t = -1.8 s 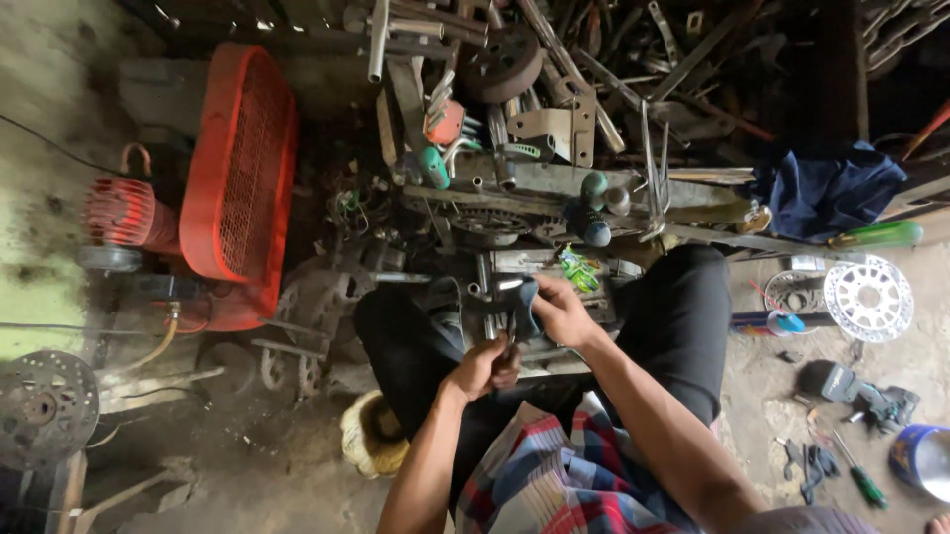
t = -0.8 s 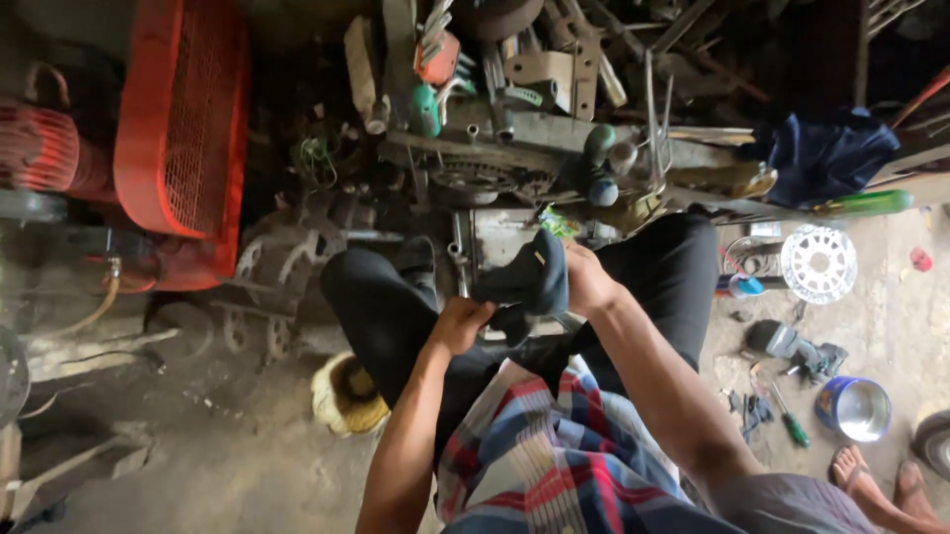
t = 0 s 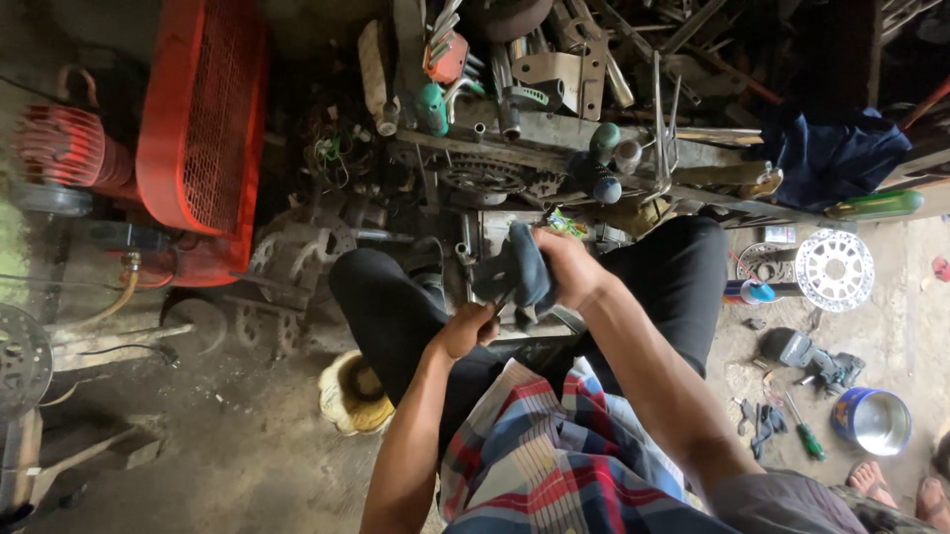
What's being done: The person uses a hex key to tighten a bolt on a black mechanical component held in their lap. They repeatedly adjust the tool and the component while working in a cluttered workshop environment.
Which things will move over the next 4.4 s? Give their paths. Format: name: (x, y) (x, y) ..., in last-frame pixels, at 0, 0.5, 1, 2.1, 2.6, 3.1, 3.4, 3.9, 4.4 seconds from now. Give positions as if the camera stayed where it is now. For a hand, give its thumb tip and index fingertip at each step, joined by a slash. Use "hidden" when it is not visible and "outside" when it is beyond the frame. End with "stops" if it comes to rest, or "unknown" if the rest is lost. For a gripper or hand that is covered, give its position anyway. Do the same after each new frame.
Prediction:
silver L-shaped hex key: (502, 301) (508, 313) (491, 252) (510, 282) (502, 294) (496, 294) (479, 233) (458, 259) (463, 277)
black mechanical component: (520, 273) (510, 284) (489, 282) (508, 241) (494, 261) (500, 246) (484, 280) (489, 293) (493, 298)
left hand: (490, 304)/(486, 336) (491, 319)/(494, 343) (480, 303)/(496, 318) (499, 302)/(508, 308) (501, 317)/(508, 315) (497, 322)/(515, 336) (501, 317)/(505, 337) (401, 270)/(416, 285) (465, 284)/(467, 299)
right hand: (526, 231)/(513, 244) (517, 243)/(499, 258) (504, 282)/(497, 288) (518, 238)/(519, 243) (518, 233)/(512, 241) (520, 224)/(513, 239) (494, 255)/(479, 267) (496, 285)/(501, 281) (486, 285)/(481, 282)

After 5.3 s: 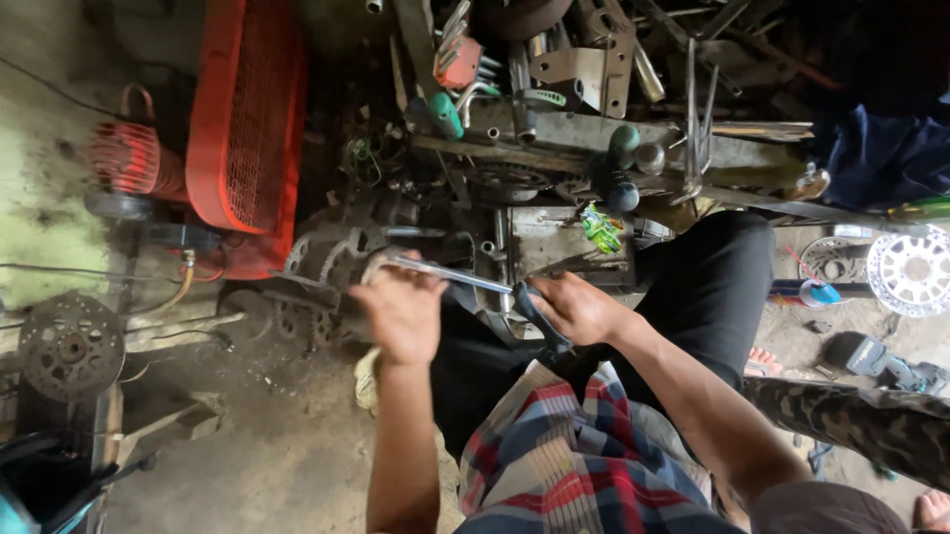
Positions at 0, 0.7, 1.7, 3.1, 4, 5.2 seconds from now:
silver L-shaped hex key: (442, 273) (379, 298) (398, 322) (373, 302) (374, 294) (439, 265)
black mechanical component: (537, 314) (513, 285) (489, 295) (477, 279) (500, 307) (498, 296)
left hand: (346, 266)/(394, 268) (318, 314)/(369, 307) (396, 332)/(435, 315) (339, 324)/(398, 314) (307, 288)/(369, 304) (393, 230)/(434, 248)
right hand: (529, 303)/(537, 301) (528, 269)/(513, 272) (508, 275)/(493, 278) (492, 261)/(469, 264) (512, 311)/(518, 327) (504, 293)/(504, 302)

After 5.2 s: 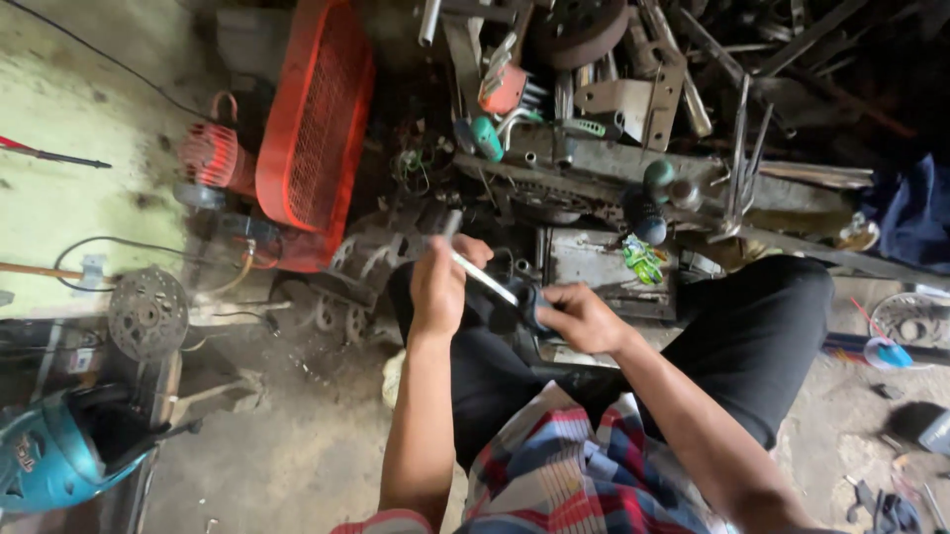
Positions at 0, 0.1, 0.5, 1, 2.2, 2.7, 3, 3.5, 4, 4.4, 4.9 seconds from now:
silver L-shaped hex key: (473, 271) (470, 270) (494, 249) (521, 282) (498, 283) (525, 307) (544, 306) (529, 299) (477, 300) (466, 287) (479, 293)
black mechanical component: (528, 309) (535, 316) (530, 301) (555, 311) (537, 294) (548, 328) (545, 283) (543, 327) (546, 310) (533, 317) (535, 333)
left hand: (435, 235)/(471, 255) (412, 232)/(446, 252) (511, 259)/(528, 257) (515, 285)/(500, 261) (475, 285)/(483, 309) (525, 306)/(520, 328) (558, 322)/(552, 323) (546, 301)/(536, 298) (430, 269)/(434, 282) (495, 302)/(497, 290) (482, 289)/(491, 290)
right hand: (535, 306)/(534, 315) (538, 319)/(529, 322) (533, 290)/(523, 299) (553, 293)/(542, 301) (527, 305)/(536, 297) (539, 300)/(526, 314) (539, 299)/(543, 298) (534, 326)/(528, 321) (547, 309)/(559, 306) (539, 311)/(549, 319) (533, 335)/(534, 323)

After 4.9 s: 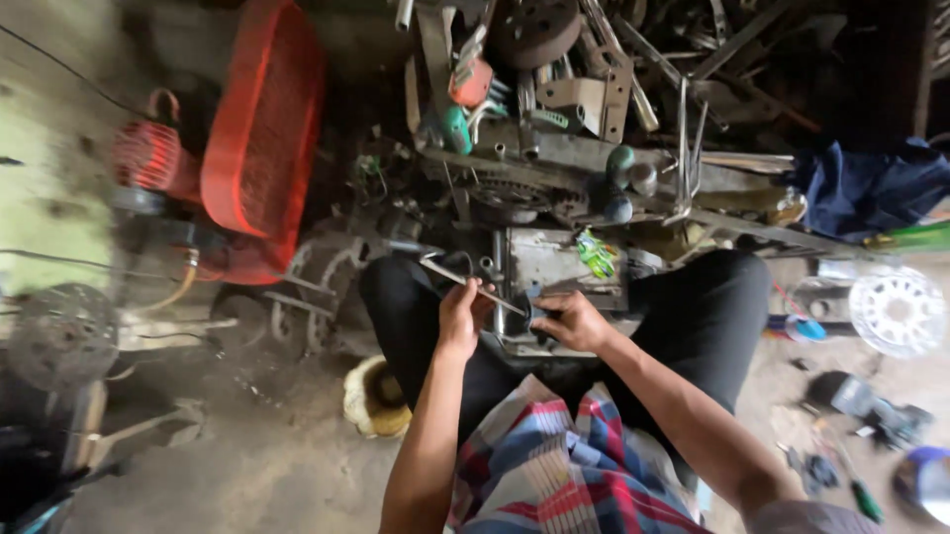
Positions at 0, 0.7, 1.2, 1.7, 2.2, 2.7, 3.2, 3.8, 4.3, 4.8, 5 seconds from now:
silver L-shaped hex key: (468, 285) (473, 281) (470, 281) (457, 269) (461, 282) (465, 287) (464, 282) (479, 279) (487, 283) (499, 288) (499, 291)
black mechanical component: (534, 317) (528, 307) (537, 312) (514, 321) (512, 320) (529, 326) (515, 329) (511, 331) (514, 325) (517, 314) (511, 293)
left hand: (471, 280)/(479, 281) (471, 277)/(481, 278) (472, 278)/(481, 276) (489, 288)/(488, 288) (452, 277)/(456, 267) (446, 276)/(450, 267) (463, 279)/(467, 270) (492, 288)/(491, 285) (490, 288)/(496, 281) (492, 290)/(493, 283) (502, 296)/(501, 293)
right hand: (533, 319)/(532, 308) (536, 319)/(531, 300) (550, 288)/(536, 290) (513, 312)/(523, 320) (522, 325)/(521, 322) (544, 322)/(541, 323) (521, 321)/(524, 324) (515, 322)/(511, 321) (519, 314)/(519, 321) (523, 298)/(515, 296) (517, 288)/(519, 292)

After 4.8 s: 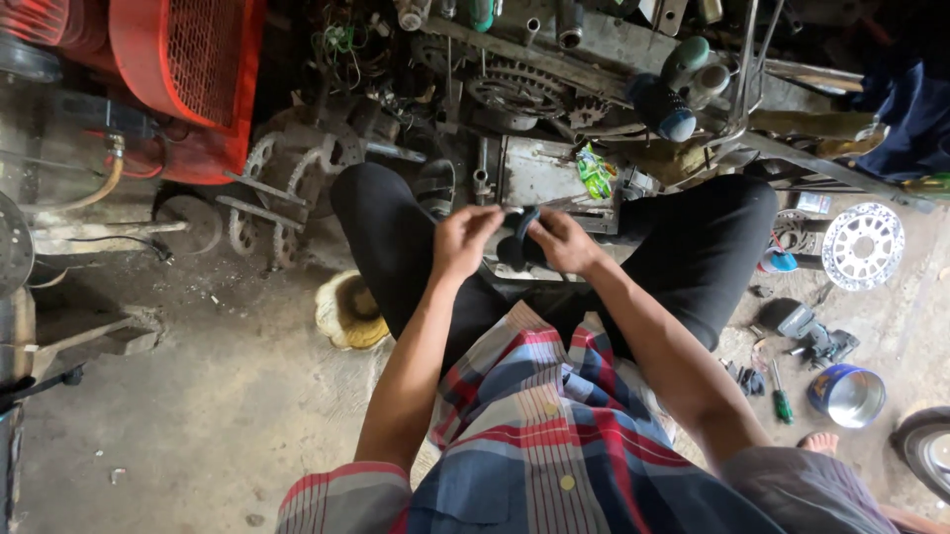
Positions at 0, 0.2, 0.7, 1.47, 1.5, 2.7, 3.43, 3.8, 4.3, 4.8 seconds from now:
silver L-shaped hex key: (505, 212) (503, 215) (500, 227) hidden hidden (459, 191) (450, 197) (459, 199) stops
black mechanical component: (520, 242) (517, 218) (503, 213) (522, 236) (522, 236) (524, 246) (537, 240) stops
left hand: (497, 214)/(498, 207) (507, 222)/(505, 218) (508, 232)/(508, 221) (505, 217)/(501, 222) (508, 220)/(504, 226) (499, 208)/(505, 202) (477, 199)/(481, 195) stops
right hand: (528, 225)/(518, 222) (524, 214)/(525, 218) (515, 219)/(511, 213) (525, 230)/(534, 232) (527, 226)/(534, 229) (530, 234)/(537, 238) (541, 226)/(540, 224) (548, 228)/(546, 214) (544, 230)/(538, 223) (544, 229)/(538, 223)

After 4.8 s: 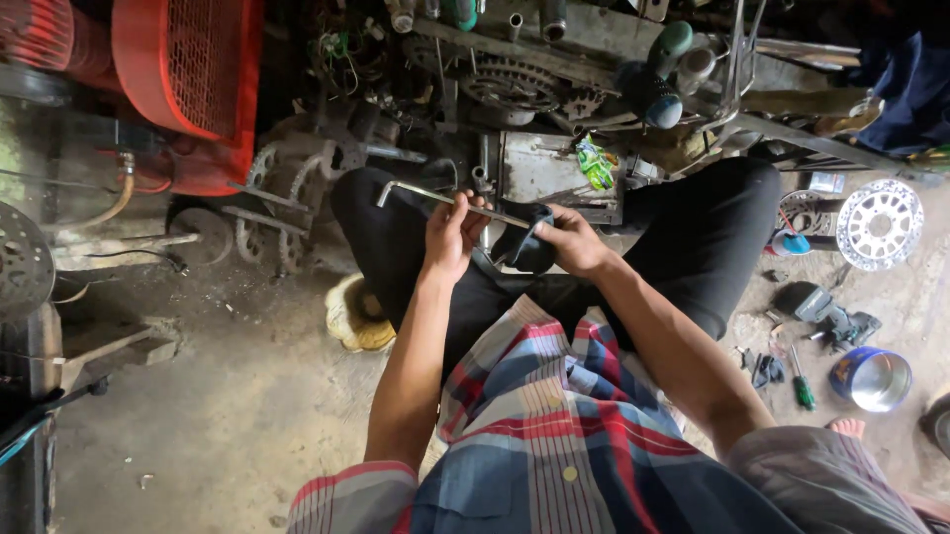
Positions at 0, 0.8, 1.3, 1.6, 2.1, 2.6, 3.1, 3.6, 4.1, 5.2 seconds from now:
silver L-shaped hex key: (451, 203) (446, 199) (445, 197) (446, 194) (472, 190) (473, 191) (480, 190) (471, 197) (467, 201) (483, 198)
black mechanical component: (527, 239) (535, 231) (524, 239) (527, 238) (525, 255) (522, 254) (513, 255) (518, 260) (511, 256) (518, 249)
left hand: (462, 198)/(470, 198) (463, 202)/(471, 199) (473, 201)/(478, 197) (479, 203)/(483, 197) (500, 218)/(501, 204) (482, 205)/(490, 195) (497, 209)/(488, 203) (488, 210)/(479, 214) (478, 212)/(478, 202) (488, 212)/(491, 196)
right hand: (537, 228)/(531, 223) (547, 205)/(540, 215) (527, 225)/(520, 229) (534, 225)/(522, 226) (520, 262)/(520, 247) (519, 258)/(521, 250) (511, 269)/(520, 257) (514, 273)/(513, 253) (508, 264)/(511, 254) (513, 258)/(515, 247)

